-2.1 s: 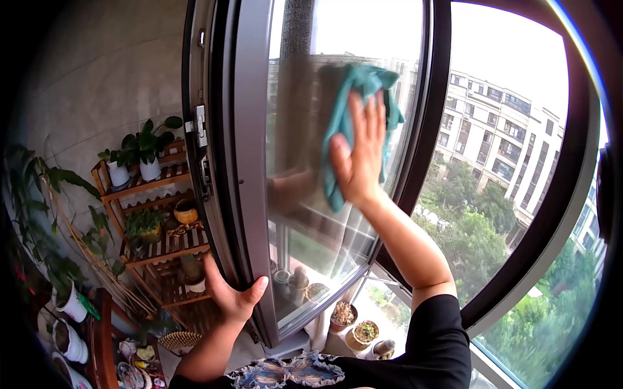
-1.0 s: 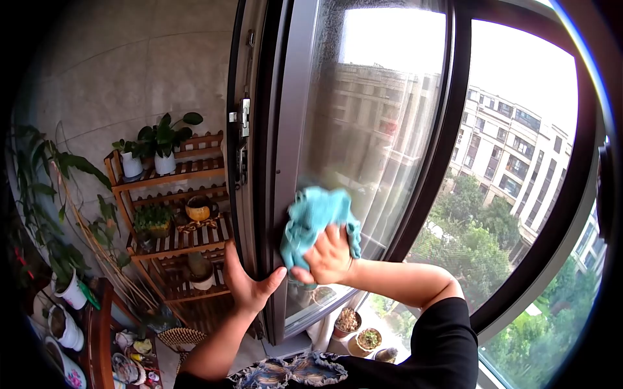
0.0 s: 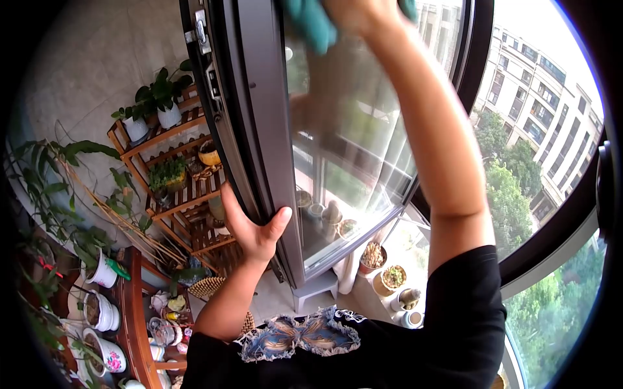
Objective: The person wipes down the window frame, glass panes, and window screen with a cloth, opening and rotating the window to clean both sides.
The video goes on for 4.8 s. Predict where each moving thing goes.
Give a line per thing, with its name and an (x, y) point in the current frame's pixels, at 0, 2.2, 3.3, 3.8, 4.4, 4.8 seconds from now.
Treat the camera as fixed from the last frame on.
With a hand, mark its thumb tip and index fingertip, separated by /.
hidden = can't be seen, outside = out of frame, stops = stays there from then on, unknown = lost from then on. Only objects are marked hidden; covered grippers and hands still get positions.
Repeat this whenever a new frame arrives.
teal cleaning cloth: hidden (445, 60) (342, 254) (298, 294) (348, 228) (434, 9)
dark-framed glass window sash: hidden (350, 117) (345, 186) (348, 183) (363, 118) (353, 82)

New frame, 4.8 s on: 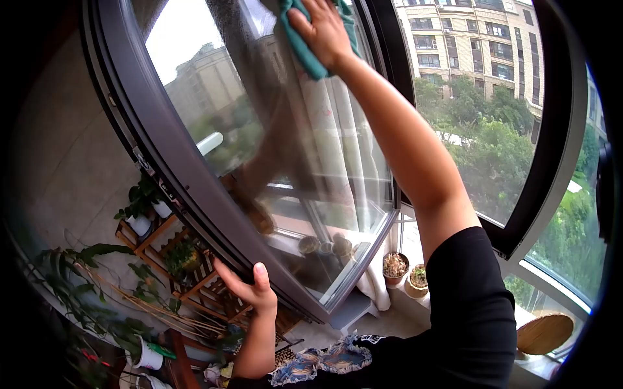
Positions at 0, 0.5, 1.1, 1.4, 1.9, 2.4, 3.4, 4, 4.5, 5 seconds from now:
teal cleaning cloth: (313, 31) (337, 235) (381, 190) (365, 85) outside (137, 78) (321, 314) (389, 339) (412, 320) (424, 312)
dark-framed glass window sash: (273, 136) (274, 135) (278, 114) (282, 109) (291, 107) (297, 140) (325, 223) (305, 208) stops
left hand: (254, 265)/(220, 246) (252, 265)/(218, 248) (247, 261)/(213, 241) (255, 264)/(219, 245) (254, 265)/(221, 243) (251, 258)/(222, 240) (211, 260)/(229, 238) (251, 317)/(240, 305) (365, 316)/(377, 314) (433, 298)/(446, 295)
right hand: (290, 19)/outside (320, 262)/(322, 241) (376, 190)/(387, 177) (354, 89)/(365, 69) outside (87, 66)/(83, 40) (326, 331)/(313, 321) (401, 332)/(390, 320) (415, 314)/(408, 303) (449, 304)/(461, 284)

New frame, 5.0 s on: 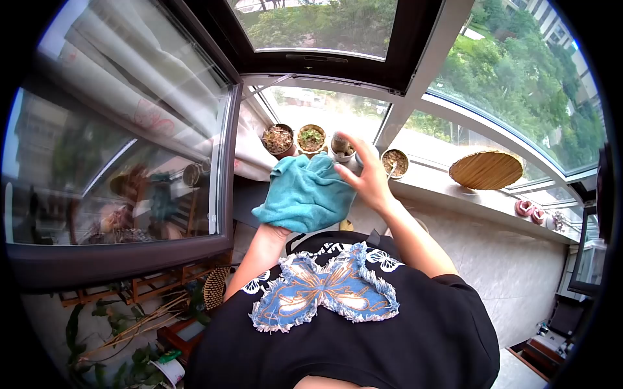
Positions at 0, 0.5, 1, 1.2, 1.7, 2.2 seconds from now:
teal cleaning cloth: (306, 193) (368, 173) (389, 156) (396, 139) (380, 133) (331, 110)
left hand: (306, 172)/(325, 160) (341, 142)/(363, 152) (374, 144)/(366, 133) (390, 137)/(382, 119) (354, 101)/(355, 103) (301, 93)/(339, 87)
right hand: (333, 173)/(338, 141) (391, 163)/(382, 158) (406, 169)/(408, 168) (423, 160)/(425, 152) (401, 132)/(395, 121) (364, 119)/(359, 86)

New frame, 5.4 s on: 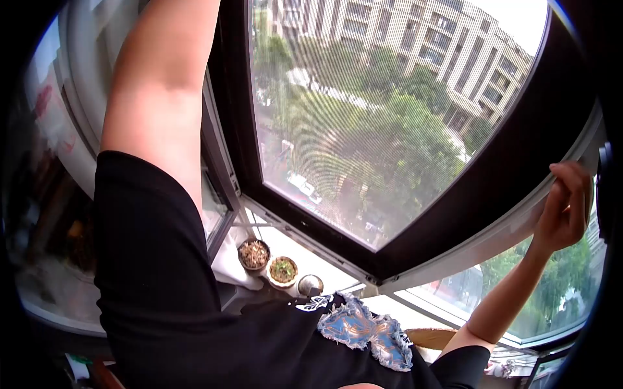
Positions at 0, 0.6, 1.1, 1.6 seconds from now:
teal cleaning cloth: hidden hidden (273, 161) (294, 187)

